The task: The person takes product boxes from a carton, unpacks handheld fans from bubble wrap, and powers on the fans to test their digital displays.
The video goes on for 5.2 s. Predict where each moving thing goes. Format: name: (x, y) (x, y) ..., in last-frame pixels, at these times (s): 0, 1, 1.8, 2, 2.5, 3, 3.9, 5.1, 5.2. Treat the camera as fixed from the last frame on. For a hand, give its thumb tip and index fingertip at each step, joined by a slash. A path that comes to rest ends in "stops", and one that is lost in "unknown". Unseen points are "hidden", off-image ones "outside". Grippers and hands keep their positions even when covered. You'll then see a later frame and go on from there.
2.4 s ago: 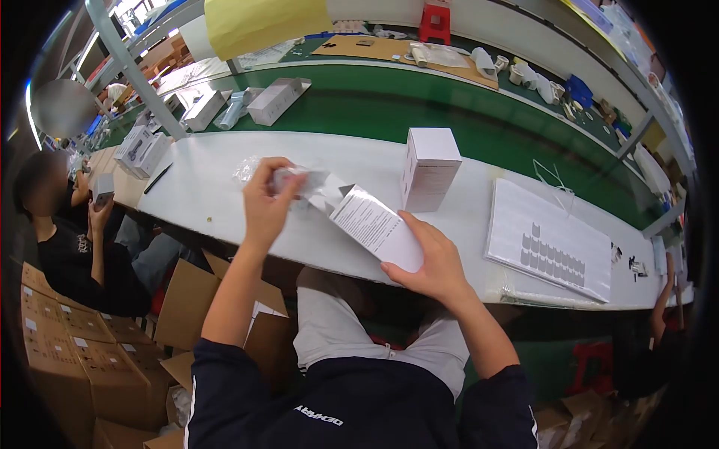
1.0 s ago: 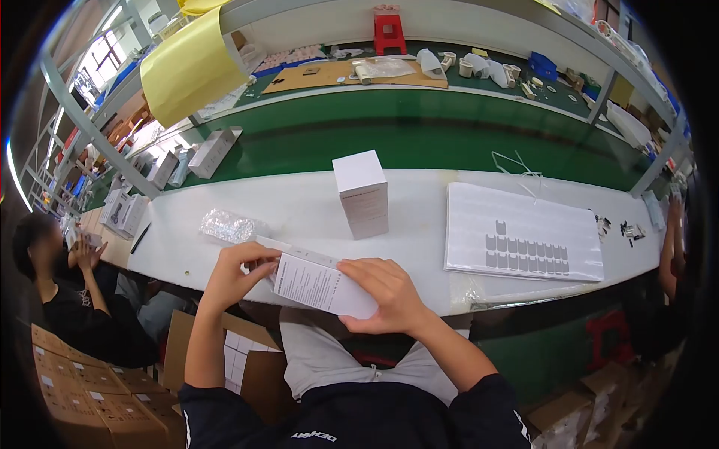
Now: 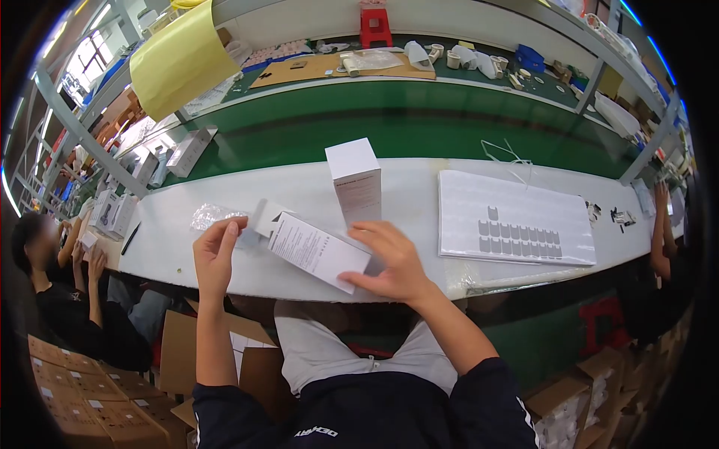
white product box: (315, 249) (335, 248) stops
white product box: (355, 182) (359, 179) (382, 187) (379, 189) (379, 188) (386, 187) (388, 178) (429, 194) (434, 190)
left hand: (236, 227)/(244, 223) (354, 182)/(331, 158) (353, 186)/(347, 149) (357, 192)/(349, 150) (353, 196)/(348, 154) (350, 195)/(356, 160) (348, 202)/(343, 193) (393, 200)/(378, 202) (396, 188)/(383, 196)
right hand: (350, 273)/(356, 228) (381, 196)/(372, 146) (402, 200)/(397, 156) (399, 202)/(393, 157) (407, 200)/(386, 162) (412, 193)/(387, 158) (418, 197)/(388, 156) (445, 213)/(438, 169) (446, 212)/(445, 165)

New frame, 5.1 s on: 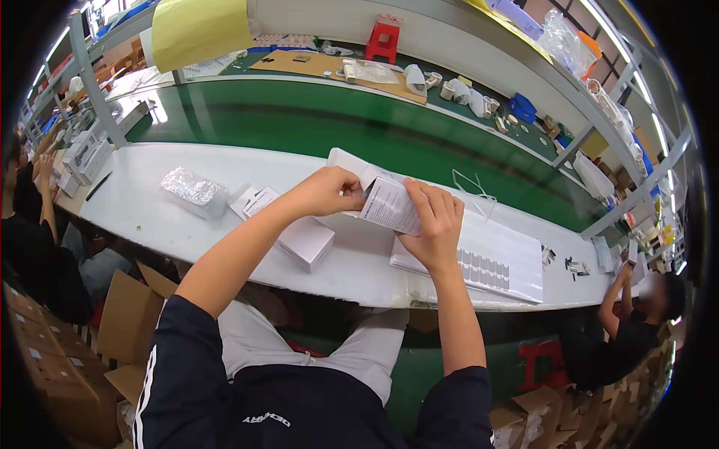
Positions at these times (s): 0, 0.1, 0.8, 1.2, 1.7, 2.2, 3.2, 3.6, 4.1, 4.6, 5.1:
white product box: (297, 232) (297, 232) (297, 232) (297, 232) (297, 232) (297, 232) (281, 221) (259, 218) stops
white product box: (395, 204) (400, 202) (452, 215) (440, 221) (416, 221) (407, 229) (346, 225) (329, 226) stops
light blue handheld fan: (195, 192) (195, 192) (195, 192) (195, 192) (195, 192) (195, 192) (195, 192) (195, 192) (206, 179) (209, 164) (217, 179)
light blue handheld fan: hidden hidden (352, 186) (299, 174) stops
clear bubble wrap sleeve: (192, 190) (192, 190) (192, 190) (192, 190) (192, 190) (192, 190) (192, 190) (192, 190) (204, 177) (205, 158) (263, 107)
clear bubble wrap sleeve: hidden hidden (345, 184) (302, 173) stops
small clear accessory bag: hidden hidden (329, 211) (332, 212) (378, 200) hidden hidden hidden hidden hidden hidden
left hand: (362, 202)/(347, 202) (368, 191)/(353, 196) (321, 164)/(310, 155) (324, 210)/(326, 192) (369, 198)/(387, 187) (360, 231)/(376, 223) (305, 264)/(310, 237) (234, 248)/(241, 216) (209, 193)/(205, 160) (189, 135)/(192, 129) (225, 191)/(220, 176)
right hand: (406, 224)/(410, 183) (407, 223)/(416, 180) (458, 244)/(470, 200) (442, 247)/(464, 203) (419, 247)/(433, 200) (403, 252)/(415, 204) (331, 259)/(358, 202) (324, 232)/(334, 193) (362, 202)/(373, 179) (235, 196)/(242, 140) (275, 98)/(277, 91)

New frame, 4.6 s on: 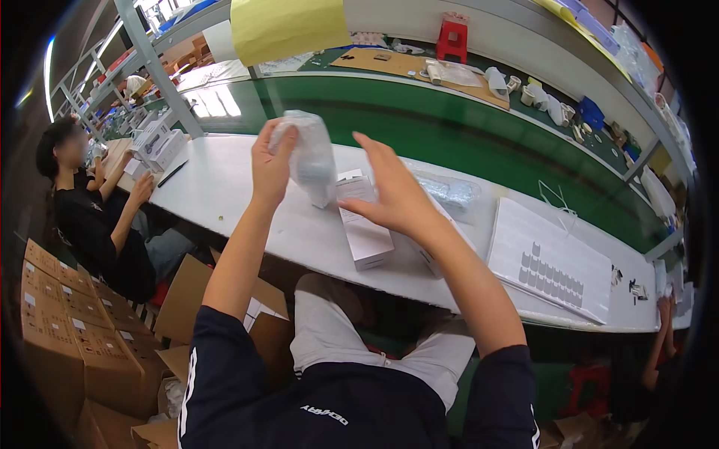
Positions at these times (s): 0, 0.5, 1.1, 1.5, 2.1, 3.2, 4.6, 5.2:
light blue handheld fan: (311, 161) (313, 175) (245, 182) (247, 190) (247, 190) (247, 190) (247, 190) (244, 183)
light blue handheld fan: (447, 193) (447, 193) (447, 193) (447, 193) (506, 154) (352, 179) (564, 282) (537, 166)
clear bubble wrap sleeve: (307, 154) (377, 107) (292, 209) (295, 197) (297, 205) stops
clear bubble wrap sleeve: (447, 192) (447, 192) (447, 192) (447, 192) (489, 149) (500, 209) (321, 117) (308, 195)
left hand: (294, 129)/(296, 123) (325, 188)/(317, 173) (250, 193)/(235, 185) (308, 222)/(308, 199) (393, 160)/(399, 149) (329, 210)/(349, 218) (309, 139)/(312, 118) (248, 190)/(232, 182)
right hand: (349, 197)/(359, 140) (392, 99)/(391, 92) (313, 171)/(325, 139) (457, 216)/(457, 180) (501, 167)/(509, 139) (513, 177)/(521, 156) (546, 299)/(542, 275) (524, 172)/(514, 169)

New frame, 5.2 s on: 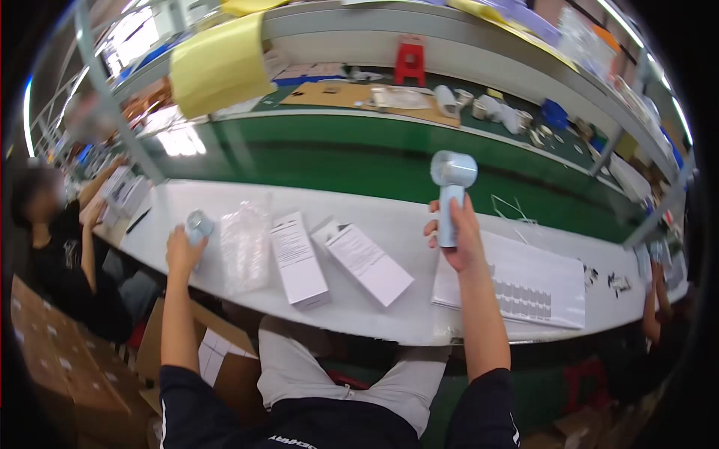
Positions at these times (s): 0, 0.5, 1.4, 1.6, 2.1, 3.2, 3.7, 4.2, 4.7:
light blue handheld fan: (197, 232) (225, 204) (379, 211) (378, 211) (377, 214) (378, 219) stops
light blue handheld fan: (452, 193) (442, 199) (434, 204) (423, 209) (414, 217) (417, 223) stops
left hand: (201, 238)/(186, 232) (214, 210)/(235, 205) (383, 239)/(385, 221) (383, 238)/(381, 214) (381, 242)/(383, 228) (379, 250)/(379, 221) stops
right hand: (455, 196)/(446, 194) (454, 210)/(439, 201) (429, 229)/(430, 198) (419, 236)/(421, 202) (404, 247)/(412, 207) (406, 249)/(405, 215) stops

